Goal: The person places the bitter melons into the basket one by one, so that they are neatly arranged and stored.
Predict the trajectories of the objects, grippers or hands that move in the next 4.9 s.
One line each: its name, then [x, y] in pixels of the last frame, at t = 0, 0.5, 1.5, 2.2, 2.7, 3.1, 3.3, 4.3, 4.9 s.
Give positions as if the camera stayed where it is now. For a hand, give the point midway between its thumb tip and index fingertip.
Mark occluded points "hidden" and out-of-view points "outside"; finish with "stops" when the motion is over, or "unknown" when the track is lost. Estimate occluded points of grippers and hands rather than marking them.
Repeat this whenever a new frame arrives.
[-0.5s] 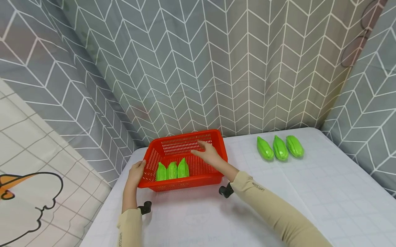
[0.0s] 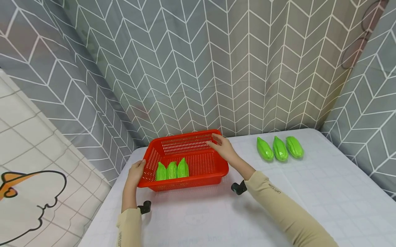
green bitter melon: [265, 149] [265, 149] [265, 149] [262, 147] [263, 146] [262, 146] [262, 145] [251, 136] [238, 133]
right hand: [209, 139] [225, 136] [258, 135] [263, 141] [263, 144] [263, 144] [263, 143] [250, 135] [237, 130]

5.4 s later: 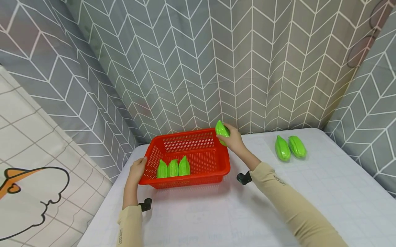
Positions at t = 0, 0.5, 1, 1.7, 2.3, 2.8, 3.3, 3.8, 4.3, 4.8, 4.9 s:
green bitter melon: [222, 132] [208, 140] [201, 151] [195, 159] [195, 164] stops
right hand: [220, 129] [204, 137] [197, 149] [191, 158] [189, 166] [190, 166] [189, 163] [191, 162] [193, 156] [198, 148] [199, 146]

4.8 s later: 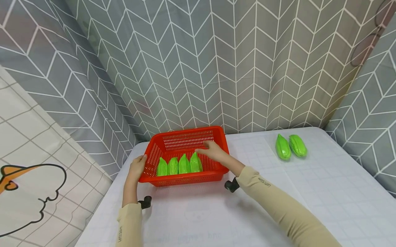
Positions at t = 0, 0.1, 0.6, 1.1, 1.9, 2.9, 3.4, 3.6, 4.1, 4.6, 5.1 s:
green bitter melon: [283, 148] [283, 148] [283, 148] [283, 148] hidden [282, 147] [281, 145] [281, 144] [277, 142] [262, 136] [248, 131]
right hand: [198, 147] [200, 145] [214, 135] [227, 132] [264, 130] [284, 138] [282, 142] [282, 143] [278, 141] [263, 135] [248, 130]

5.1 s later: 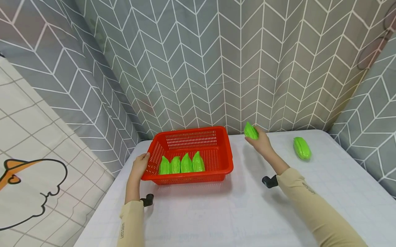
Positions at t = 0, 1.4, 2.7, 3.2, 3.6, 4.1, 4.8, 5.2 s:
green bitter melon: [251, 132] [206, 147] [208, 164] [208, 162] [208, 162] stops
right hand: [251, 132] [203, 146] [201, 162] [200, 162] [201, 163] [203, 160] [203, 149] [209, 143]

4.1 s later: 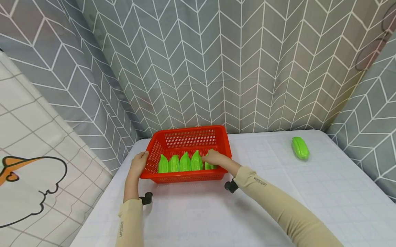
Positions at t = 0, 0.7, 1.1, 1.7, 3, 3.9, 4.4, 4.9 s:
right hand: [203, 159] [203, 148] [209, 142] [228, 135] [283, 132] [308, 143] [306, 146] [303, 145]

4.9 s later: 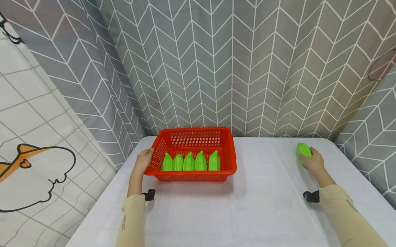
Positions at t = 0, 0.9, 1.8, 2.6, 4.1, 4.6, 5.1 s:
green bitter melon: [304, 153] [282, 141] [242, 134] [218, 142] [216, 157] [219, 166] hidden
right hand: [309, 151] [284, 140] [242, 132] [218, 140] [212, 156] [213, 158] unknown

